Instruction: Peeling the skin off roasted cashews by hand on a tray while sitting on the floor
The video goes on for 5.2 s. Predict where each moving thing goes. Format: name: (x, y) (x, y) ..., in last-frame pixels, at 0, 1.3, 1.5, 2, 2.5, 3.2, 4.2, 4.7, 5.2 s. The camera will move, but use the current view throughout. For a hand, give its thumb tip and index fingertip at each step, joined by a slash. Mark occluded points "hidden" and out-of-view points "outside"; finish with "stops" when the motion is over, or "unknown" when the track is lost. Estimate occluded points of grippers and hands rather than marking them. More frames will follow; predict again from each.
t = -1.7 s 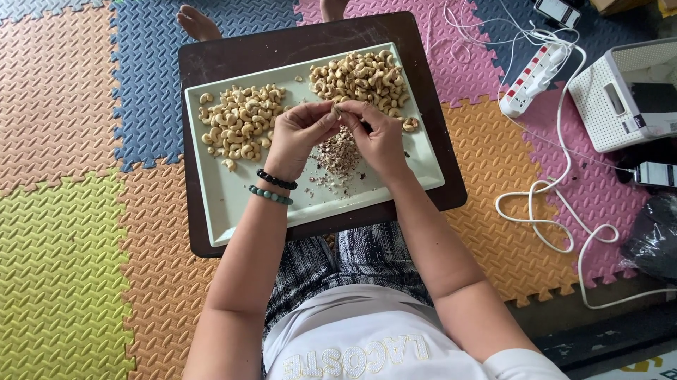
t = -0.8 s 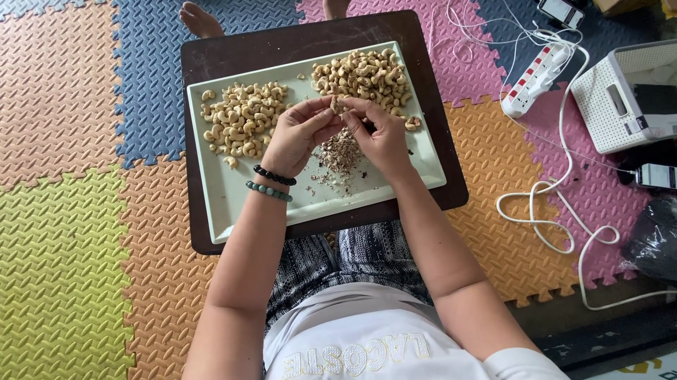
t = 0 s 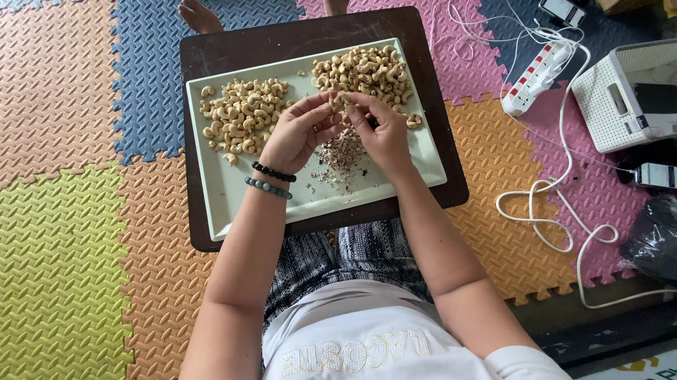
right hand: (348, 107)/(344, 96) (351, 106)/(363, 72) (343, 109)/(357, 70) (343, 112)/(339, 95) (347, 114)/(340, 102) (345, 118)/(336, 107) (349, 110)/(348, 99) (340, 117)/(338, 101) (345, 117)/(336, 107)

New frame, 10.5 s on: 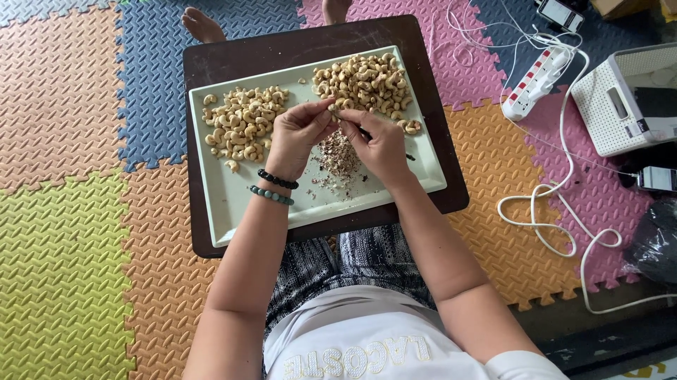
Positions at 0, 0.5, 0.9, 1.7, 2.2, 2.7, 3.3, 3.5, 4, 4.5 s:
right hand: (342, 123)/(339, 117) (345, 119)/(340, 104) (348, 112)/(345, 97) (343, 117)/(341, 110) (347, 114)/(343, 103) (349, 120)/(341, 111) (342, 125)/(338, 114) (340, 124)/(337, 114) (341, 121)/(339, 112) (348, 114)/(346, 102)

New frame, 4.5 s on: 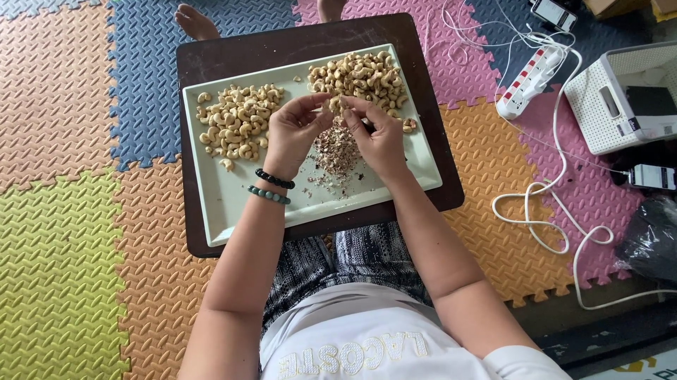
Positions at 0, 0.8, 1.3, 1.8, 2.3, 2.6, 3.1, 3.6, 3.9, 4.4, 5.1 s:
small black peeling knife: (368, 127) (366, 129) (368, 132) (366, 133) (370, 135) (398, 121) (373, 130) (368, 117) (360, 127) stops
left hand: (331, 115)/(323, 96) (337, 118)/(329, 102) (334, 117)/(327, 104) (338, 119)/(330, 108) (339, 123)/(330, 114) (306, 102)/(303, 94) (312, 111)/(313, 103) (331, 116)/(328, 110) (324, 111)/(323, 106) (328, 114)/(325, 102) (327, 112)/(328, 101)
right hand: (346, 112)/(343, 100) (340, 116)/(338, 101) (341, 119)/(333, 112) (341, 117)/(335, 107) (343, 118)/(339, 108) (381, 92)/(383, 72) (343, 119)/(335, 92) (346, 106)/(357, 76) (338, 115)/(335, 100) (339, 122)/(331, 111) (340, 116)/(334, 104)

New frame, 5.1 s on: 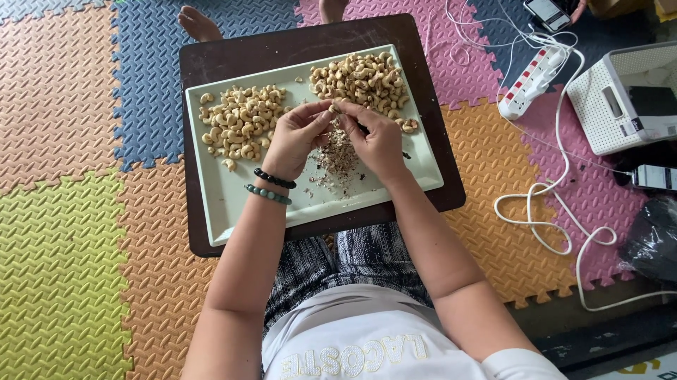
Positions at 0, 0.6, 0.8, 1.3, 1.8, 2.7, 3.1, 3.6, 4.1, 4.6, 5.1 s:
small black peeling knife: (364, 129) (381, 130) (382, 130) (370, 115) (366, 124) (364, 125) (364, 125) (362, 125) (362, 128) (363, 127) (366, 122)
roasted cashew: hidden hidden hidden (344, 109) (335, 103) stops
left hand: (329, 112)/(330, 101) (293, 103)/(298, 94) (326, 117)/(328, 109) (340, 116)/(338, 108) (329, 106)/(329, 98) (328, 104)/(326, 97) (326, 104)/(325, 102) (331, 108)/(327, 97) (333, 110)/(321, 88) stops
right hand: (341, 116)/(336, 104) (352, 116)/(347, 93) (352, 116)/(348, 91) (343, 107)/(358, 76) (345, 111)/(340, 98) (342, 110)/(338, 97) (343, 110)/(336, 99) (339, 111)/(336, 97) (339, 113)/(337, 105) (340, 111)/(337, 100) (344, 107)/(340, 96)

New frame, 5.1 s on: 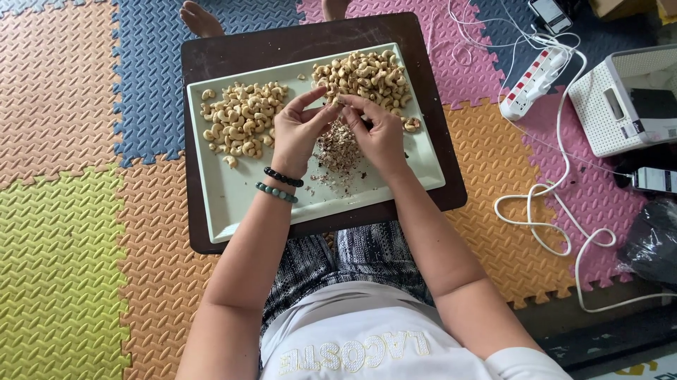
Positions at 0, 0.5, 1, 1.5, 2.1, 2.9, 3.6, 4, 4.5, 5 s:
small black peeling knife: (367, 123) (367, 124) (368, 124) (434, 138) (371, 117) (362, 126) (371, 134) (360, 127) (362, 129) (366, 131)
left hand: (335, 107)/(322, 88) (337, 107)/(324, 89) (334, 109)/(325, 92) (274, 106)/(279, 92) (337, 112)/(341, 111) (323, 107)/(330, 94) (332, 115)/(331, 105) (329, 113)/(328, 95) (331, 114)/(330, 99) (335, 115)/(328, 98)
right hand: (345, 108)/(341, 97) (344, 106)/(338, 100) (344, 108)/(340, 101) (404, 138)/(406, 113) (350, 118)/(343, 89) (337, 115)/(336, 91) (342, 116)/(337, 105) (338, 118)/(337, 95) (339, 115)/(338, 97) (344, 111)/(339, 102)

